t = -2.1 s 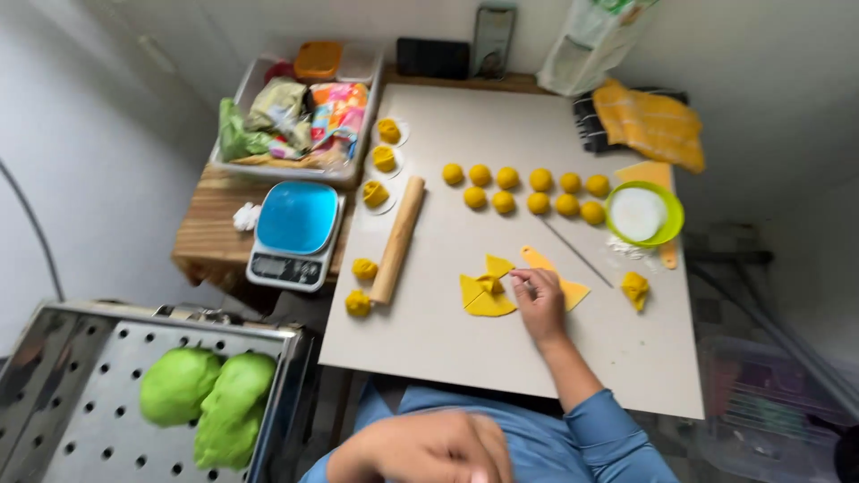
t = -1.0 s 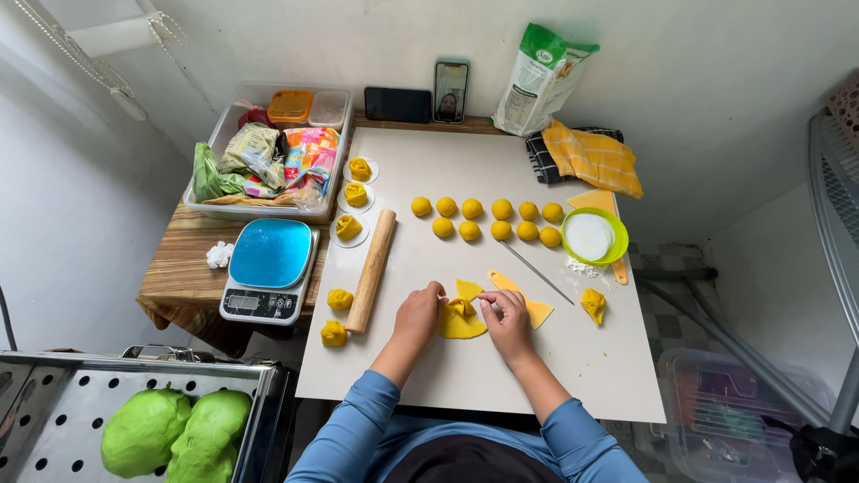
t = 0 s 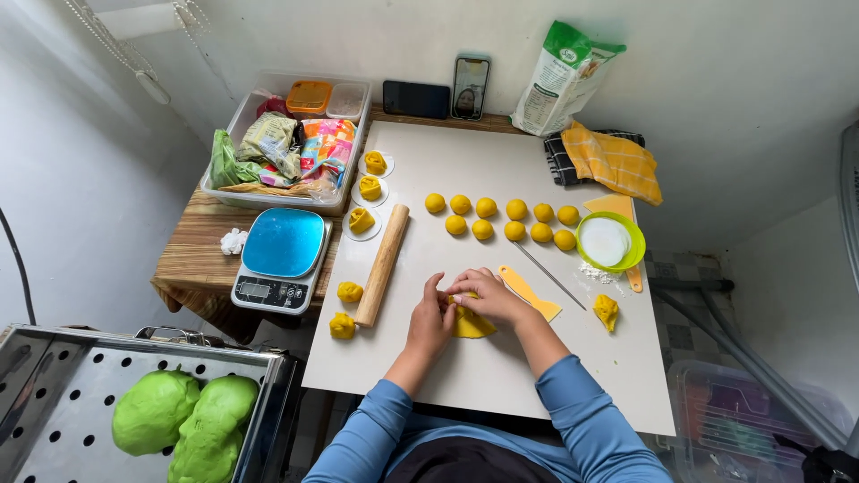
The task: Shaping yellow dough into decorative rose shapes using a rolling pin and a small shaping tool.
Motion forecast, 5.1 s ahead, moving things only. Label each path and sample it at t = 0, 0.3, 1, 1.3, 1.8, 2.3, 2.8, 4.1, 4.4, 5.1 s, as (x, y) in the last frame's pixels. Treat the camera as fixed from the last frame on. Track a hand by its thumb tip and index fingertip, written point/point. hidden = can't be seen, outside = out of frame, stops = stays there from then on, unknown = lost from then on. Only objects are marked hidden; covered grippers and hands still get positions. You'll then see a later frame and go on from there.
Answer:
left hand: (451, 306)/(440, 275) (455, 310)/(441, 291) (457, 308)/(448, 309) (454, 307)/(448, 311) (448, 300)/(445, 305) (453, 297)/(447, 303) (459, 297)/(445, 302) (453, 306)/(441, 287) (451, 301)/(449, 283) (460, 328)/(454, 300)
right hand: (455, 297)/(452, 293) (450, 296)/(453, 298) (450, 292)/(452, 294) (458, 283)/(453, 283) (474, 293)/(465, 299) (479, 287)/(468, 287) (488, 305)/(487, 304) (489, 306)/(493, 309) (489, 306)/(493, 310) (542, 289)/(553, 274)

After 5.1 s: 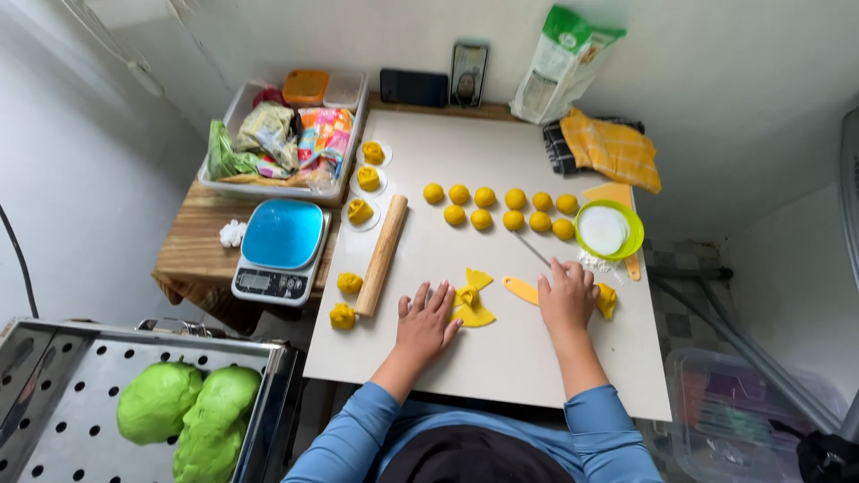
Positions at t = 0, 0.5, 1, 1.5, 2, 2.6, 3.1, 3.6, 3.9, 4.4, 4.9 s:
thin metal shaping rod: (545, 260) (481, 292) (450, 311) (447, 321) (443, 320) (437, 314) (436, 310) (437, 305) (433, 309) (433, 314) (451, 308)
left hand: (458, 319)/(452, 290) (435, 291)/(439, 267) (431, 313)/(450, 284) (432, 315)/(448, 284) (443, 296)/(453, 284) (440, 296)/(442, 285) (429, 293)/(439, 281) (426, 289)/(442, 277) (434, 290)/(439, 278) (422, 288)/(431, 278) (428, 285)/(433, 280)
right hand: (541, 279)/(552, 264) (500, 307)/(498, 302) (453, 327)/(453, 320) (454, 326)/(449, 303) (443, 325)/(442, 312) (429, 324)/(431, 323) (422, 334)/(426, 327) (441, 335)/(435, 330) (437, 335)/(430, 330) (443, 332)/(435, 321) (466, 323)/(458, 313)

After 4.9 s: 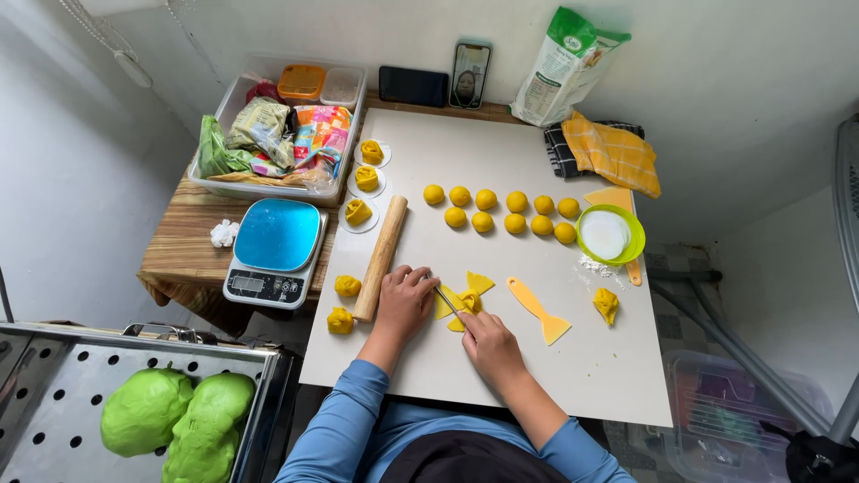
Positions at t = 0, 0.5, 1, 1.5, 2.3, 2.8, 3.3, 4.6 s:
thin metal shaping rod: (456, 314) (455, 316) (450, 324) (542, 283) stops
left hand: (429, 289)/(436, 283) (423, 292)/(428, 290) (414, 308)/(421, 301) (432, 298)/(429, 283) (424, 291)/(427, 274) (442, 302)/(436, 294) (456, 303)/(449, 300) (470, 316)/(456, 290)
right hand: (469, 328)/(461, 318) (466, 334)/(456, 320) (461, 332)/(456, 325) (553, 297)/(550, 291) (441, 288)/(444, 285) (442, 284)/(442, 285) (452, 287)/(458, 289) (465, 287)/(466, 283)

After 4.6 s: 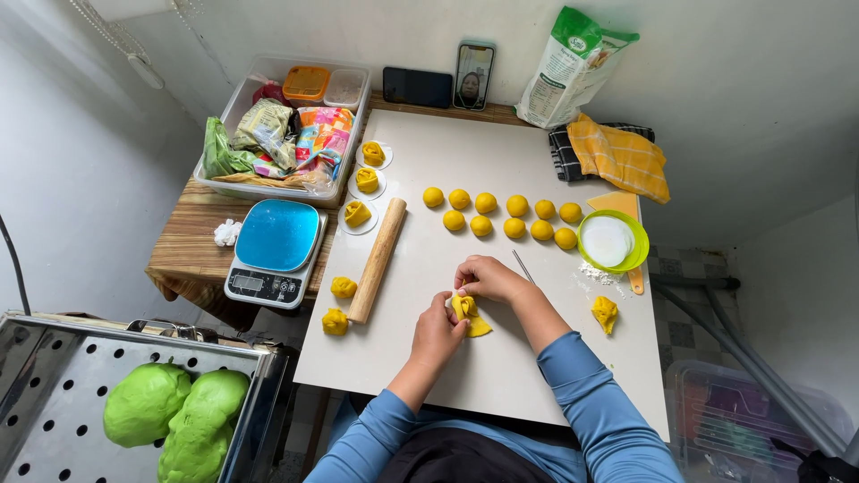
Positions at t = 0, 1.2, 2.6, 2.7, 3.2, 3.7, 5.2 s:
thin metal shaping rod: (529, 275) (529, 275) (529, 275) (529, 275) (529, 275) (539, 289) (495, 330)
left hand: (463, 323)/(450, 297) (454, 318)/(456, 292) (450, 305)/(455, 294) (450, 306)/(454, 299) (447, 305)/(450, 301) (443, 329)/(448, 309) (453, 372)/(456, 326)
right hand: (459, 295)/(461, 290) (464, 328)/(472, 317) (470, 320)/(473, 321) (470, 321)/(473, 321) (466, 326)/(473, 330) (534, 308)/(543, 295) (501, 346)/(493, 334)

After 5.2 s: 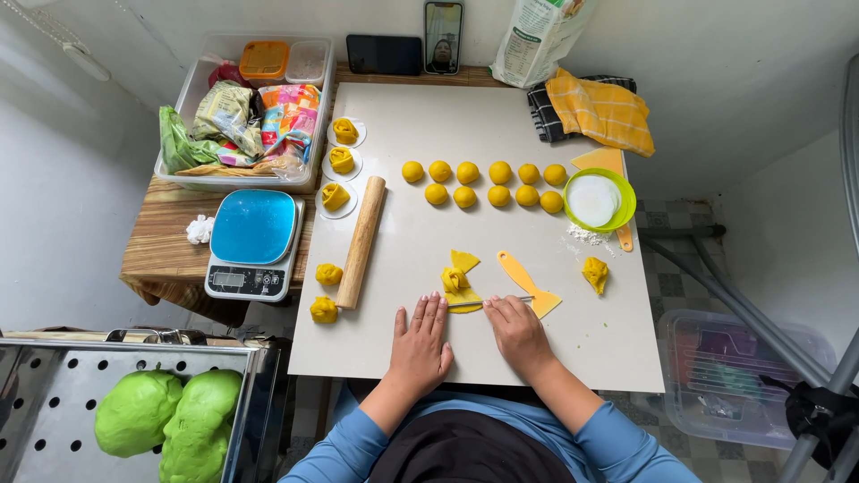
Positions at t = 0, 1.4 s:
thin metal shaping rod: (483, 303) (456, 307)
left hand: (446, 348)/(445, 302) (427, 329)/(434, 291)
right hand: (492, 318)/(483, 306) (472, 320)/(463, 314)

